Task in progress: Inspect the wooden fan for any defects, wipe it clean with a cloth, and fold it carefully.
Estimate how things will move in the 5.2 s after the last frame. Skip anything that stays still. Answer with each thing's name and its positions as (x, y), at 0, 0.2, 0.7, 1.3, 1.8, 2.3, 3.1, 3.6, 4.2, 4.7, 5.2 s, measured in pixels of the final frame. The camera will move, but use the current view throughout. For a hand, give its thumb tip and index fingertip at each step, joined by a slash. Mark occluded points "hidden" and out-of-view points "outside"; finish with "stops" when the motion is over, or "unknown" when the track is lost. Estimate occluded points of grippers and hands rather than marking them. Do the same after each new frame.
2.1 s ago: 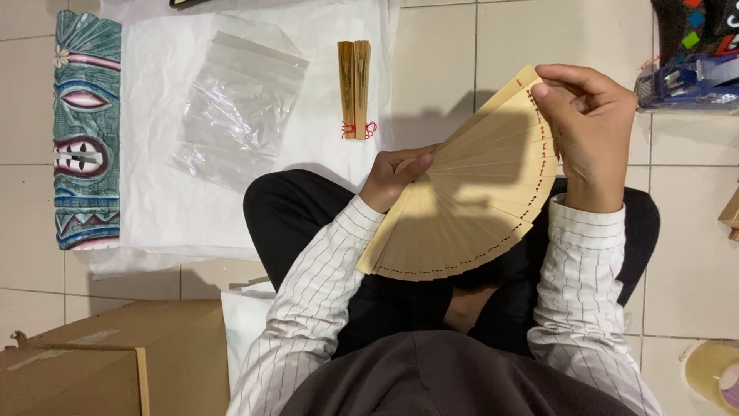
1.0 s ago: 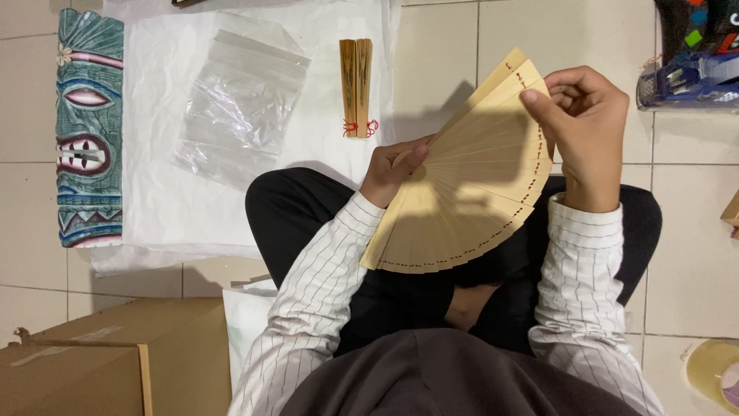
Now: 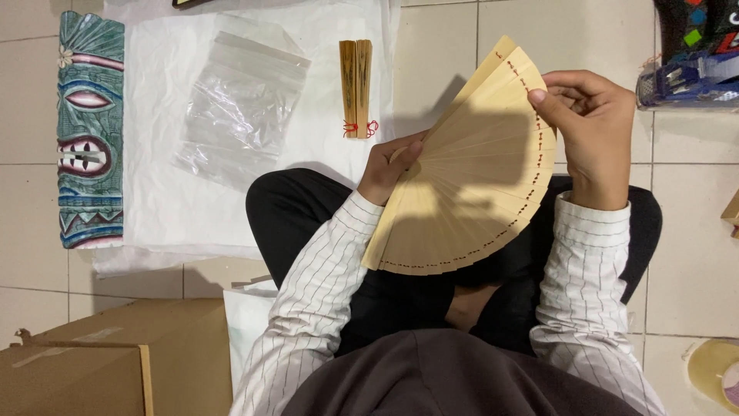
wooden folding fan with painted butterflies: (476, 177) (480, 173) (483, 170) (476, 159) (473, 153) (471, 147) (468, 143) (465, 139) (464, 135) (462, 131) (460, 125)
left hand: (420, 143)/(434, 130) (435, 160)/(440, 133) (437, 162)/(439, 132) (430, 153)/(429, 126) (429, 150)/(423, 122) (426, 147)/(420, 119) (422, 144)/(414, 117) (419, 141)/(412, 116) (417, 139)/(410, 115) (414, 137)/(401, 113) (412, 134)/(402, 112)
right hand: (530, 93)/(538, 81) (536, 85)/(544, 74) (554, 72)/(551, 67) (523, 100)/(536, 77) (523, 98)/(533, 70) (523, 98)/(533, 82) (524, 93)/(530, 83) (527, 93)/(533, 73) (520, 100)/(531, 80) (519, 100)/(531, 84) (513, 105)/(528, 80)

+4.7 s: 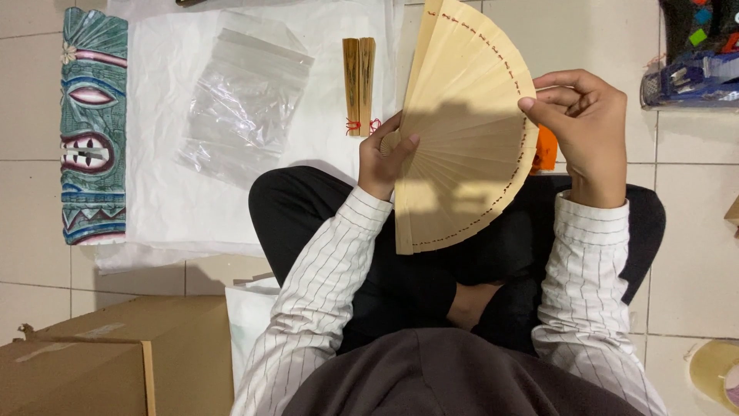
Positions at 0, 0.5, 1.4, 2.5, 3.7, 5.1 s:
wooden folding fan with painted butterflies: (464, 131) (462, 125) (454, 119) (457, 107) stops
left hand: (416, 136)/(403, 113) (414, 134)/(405, 111) (406, 127)/(398, 107) (422, 128)/(408, 106) (432, 139)/(416, 108) (420, 125)/(407, 108)
right hand: (521, 101)/(534, 84) (516, 105)/(531, 81) (509, 112)/(522, 85) (521, 83)/(534, 78) (520, 92)/(537, 81) (524, 91)/(533, 70)

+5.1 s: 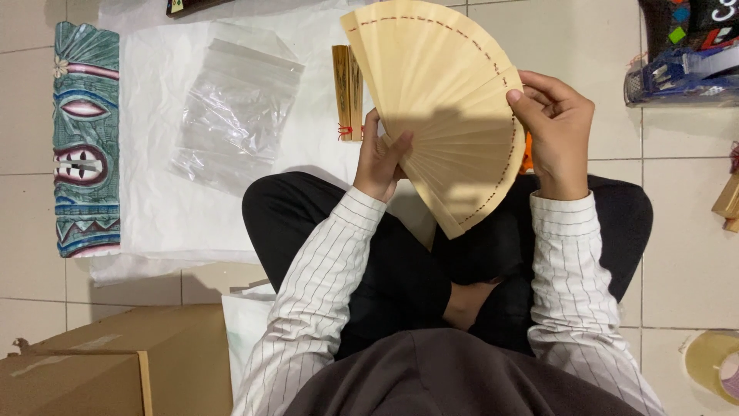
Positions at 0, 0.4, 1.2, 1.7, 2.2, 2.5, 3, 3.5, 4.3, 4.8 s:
wooden folding fan with painted butterflies: (441, 107) (446, 106) (447, 105) (450, 109) (445, 107) (443, 104) (436, 96) (424, 89) stops
left hand: (408, 129)/(396, 113) (411, 133)/(400, 112) (425, 152)/(398, 109) (427, 168)/(399, 112) (426, 164)/(398, 106) (426, 163)/(397, 106) (425, 156)/(394, 102) (419, 149)/(384, 100) stops
right hand: (508, 94)/(516, 73) (513, 92)/(520, 72) (513, 91)/(523, 78) (533, 79)/(532, 70) (524, 89)/(531, 63) (532, 84)/(530, 63) (511, 92)/(517, 82) (503, 98)/(513, 93) (506, 99)/(521, 85) (523, 84)/(531, 89)

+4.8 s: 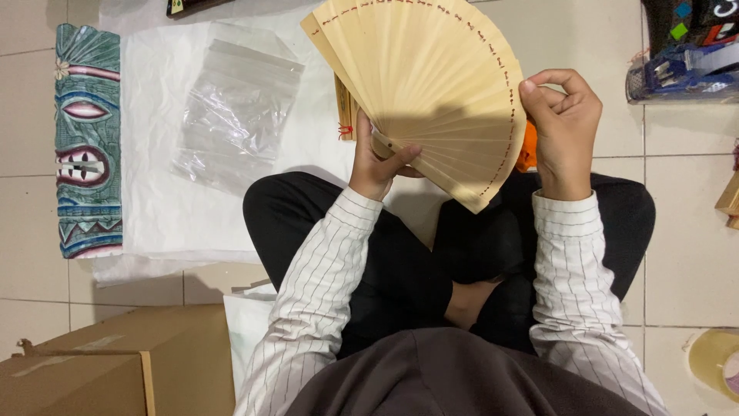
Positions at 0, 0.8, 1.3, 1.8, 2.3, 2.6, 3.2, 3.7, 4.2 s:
wooden folding fan with painted butterflies: (425, 87) (422, 84) (423, 83) (417, 78) (412, 74) (411, 72) (405, 70) (401, 69) (397, 68)
left hand: (418, 147)/(382, 97) (415, 142)/(375, 91) (418, 145)/(381, 96) (417, 142)/(379, 95) (414, 140)/(373, 94) (412, 139)/(370, 92) (409, 137)/(367, 94) (408, 134)/(359, 90) (407, 133)/(353, 87)
right hand: (522, 82)/(531, 86) (505, 92)/(527, 83) (524, 81)/(524, 63) (510, 89)/(525, 58) (508, 90)/(519, 65) (517, 85)/(521, 65) (508, 93)/(518, 61) (506, 96)/(516, 59) (498, 103)/(514, 56)

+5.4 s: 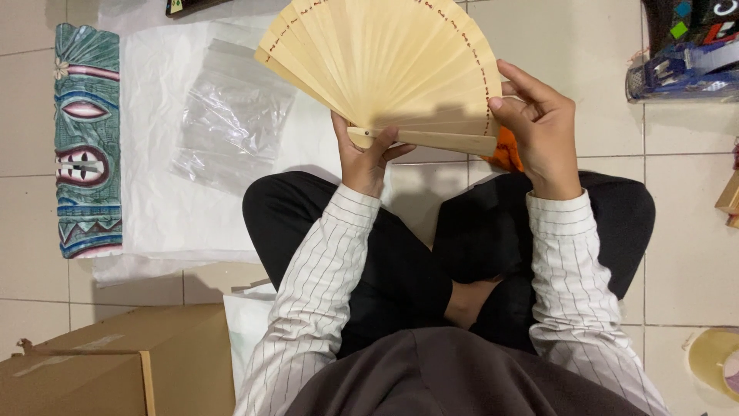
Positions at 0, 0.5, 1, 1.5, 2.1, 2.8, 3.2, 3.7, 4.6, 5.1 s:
wooden folding fan with painted butterflies: (383, 64) (377, 62) (376, 61) (380, 63) (377, 62) (372, 59) (374, 60) (364, 57) (480, 159) (484, 151)
left hand: (395, 129)/(351, 95) (391, 125)/(342, 93) (393, 126)/(346, 95) (396, 128)/(340, 93) (392, 127)/(336, 96) (389, 125)/(347, 100) (393, 125)/(348, 95) (387, 122)/(347, 102) (426, 183)/(442, 156) (437, 165)/(450, 152)
right hand: (490, 102)/(500, 62) (483, 105)/(498, 61) (479, 110)/(489, 83) (478, 104)/(496, 92) (476, 107)/(491, 82) (478, 110)/(485, 79) (474, 121)/(482, 81) (501, 96)/(490, 78) (509, 80)/(477, 67) (523, 82)/(491, 59)

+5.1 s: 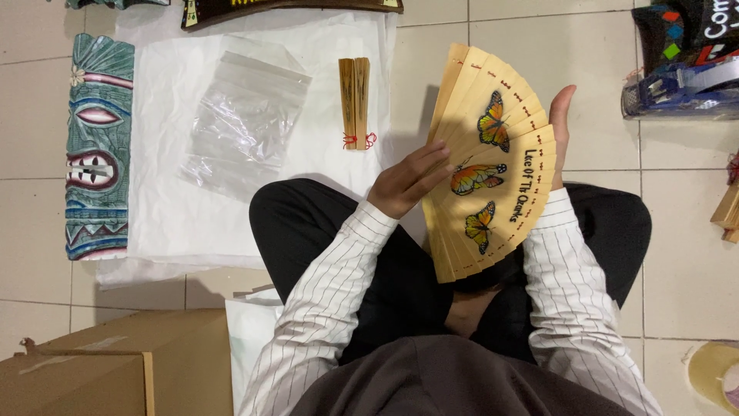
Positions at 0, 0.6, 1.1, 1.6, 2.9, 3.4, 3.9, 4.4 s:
wooden folding fan with painted butterflies: (487, 166) (485, 170) (458, 139) (446, 127) (434, 131) (413, 111) (394, 102) (381, 93)
left hand: (442, 179)/(454, 166) (433, 174)/(454, 164) (418, 152)/(424, 138) (408, 146)/(384, 120) (402, 132)/(405, 132) (378, 120)/(385, 119) (370, 123)/(366, 112) (353, 118)/(352, 104)
right hand: (525, 101)/(495, 79) (530, 106)/(510, 83) (549, 92)/(495, 88) (489, 130)/(483, 107) (483, 135)/(474, 111) (489, 123)/(477, 110) (477, 128)/(478, 118) (472, 128)/(470, 120)

